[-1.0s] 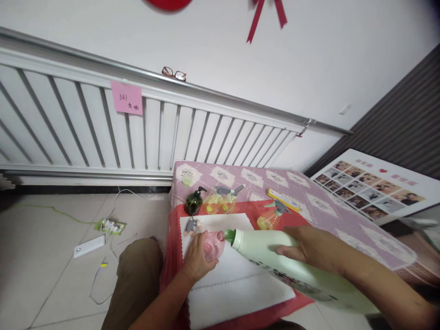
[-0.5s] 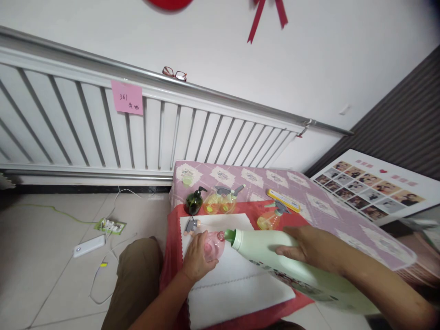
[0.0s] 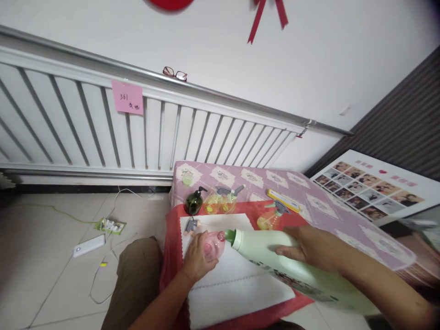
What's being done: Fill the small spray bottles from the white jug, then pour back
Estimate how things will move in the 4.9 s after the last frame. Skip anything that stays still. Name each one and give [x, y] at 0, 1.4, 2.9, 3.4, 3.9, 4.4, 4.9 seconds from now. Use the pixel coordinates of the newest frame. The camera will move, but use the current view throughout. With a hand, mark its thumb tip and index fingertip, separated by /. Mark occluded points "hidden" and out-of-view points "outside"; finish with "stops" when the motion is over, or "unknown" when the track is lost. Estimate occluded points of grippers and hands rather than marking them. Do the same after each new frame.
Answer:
white detergent jug with green spout: [299, 268] [289, 268] [266, 246] stops
grey spray head with pink trigger: [191, 225] [191, 225] [191, 226] [191, 223] [203, 198] [294, 245] [264, 233]
right hand: [278, 247]/[287, 247] [291, 245]/[287, 243] [190, 223]/[193, 217] [191, 221]/[194, 216] [208, 206]/[209, 203] [289, 243]/[288, 235] [259, 233]/[258, 227]

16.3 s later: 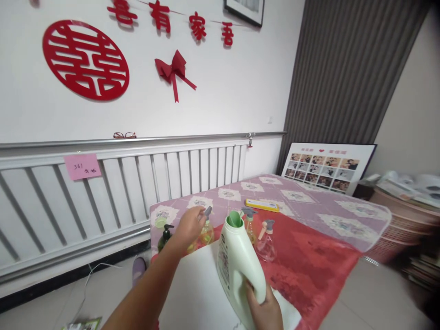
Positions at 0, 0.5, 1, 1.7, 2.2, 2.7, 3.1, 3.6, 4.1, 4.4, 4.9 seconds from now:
white detergent jug with green spout: [240, 268] [239, 268] [239, 268] [238, 263] [236, 265] [229, 266] stops
yellow-green spray bottle: [207, 235] [208, 233] [210, 211] [185, 277] [184, 303] [186, 293] [191, 301] [195, 306] stops
grey spray head with pale green trigger: [207, 214] [209, 203] [212, 192] [187, 241] [185, 263] [186, 269] [181, 276] [188, 279] [186, 283] [184, 287] [184, 290]
left hand: [204, 217]/[206, 210] [212, 211]/[209, 207] [212, 197]/[208, 193] [185, 247]/[184, 245] [186, 267]/[181, 249] [182, 310]/[181, 275] [188, 302]/[185, 286] [191, 306]/[184, 287] [191, 307]/[184, 288] [194, 306]/[189, 291] [193, 306]/[189, 288]
right hand: [248, 281]/[249, 278] [250, 283]/[251, 288] [249, 283]/[249, 285] [245, 279]/[249, 274] [247, 285]/[259, 277] [191, 299]/[196, 283] [181, 294]/[184, 283] [184, 295]/[188, 288] stops

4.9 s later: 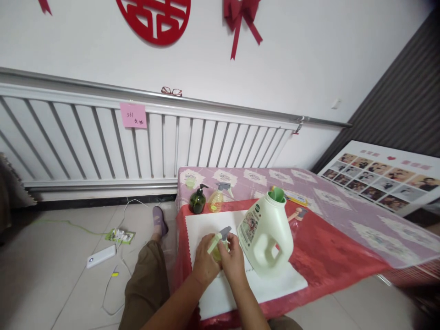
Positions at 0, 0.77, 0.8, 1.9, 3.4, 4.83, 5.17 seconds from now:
grey spray head with pale green trigger: [221, 237] [225, 236] [225, 235] [210, 211] [201, 220] stops
left hand: [221, 249]/[219, 237] [220, 250]/[214, 235] [220, 251]/[214, 235] [223, 260]/[214, 236] [222, 261]/[211, 234] [215, 254]/[207, 232] [216, 254]/[208, 231]
right hand: [220, 240]/[223, 236] [220, 240]/[220, 235] [220, 240]/[220, 235] [213, 215]/[211, 210] [274, 242]/[276, 243] unknown

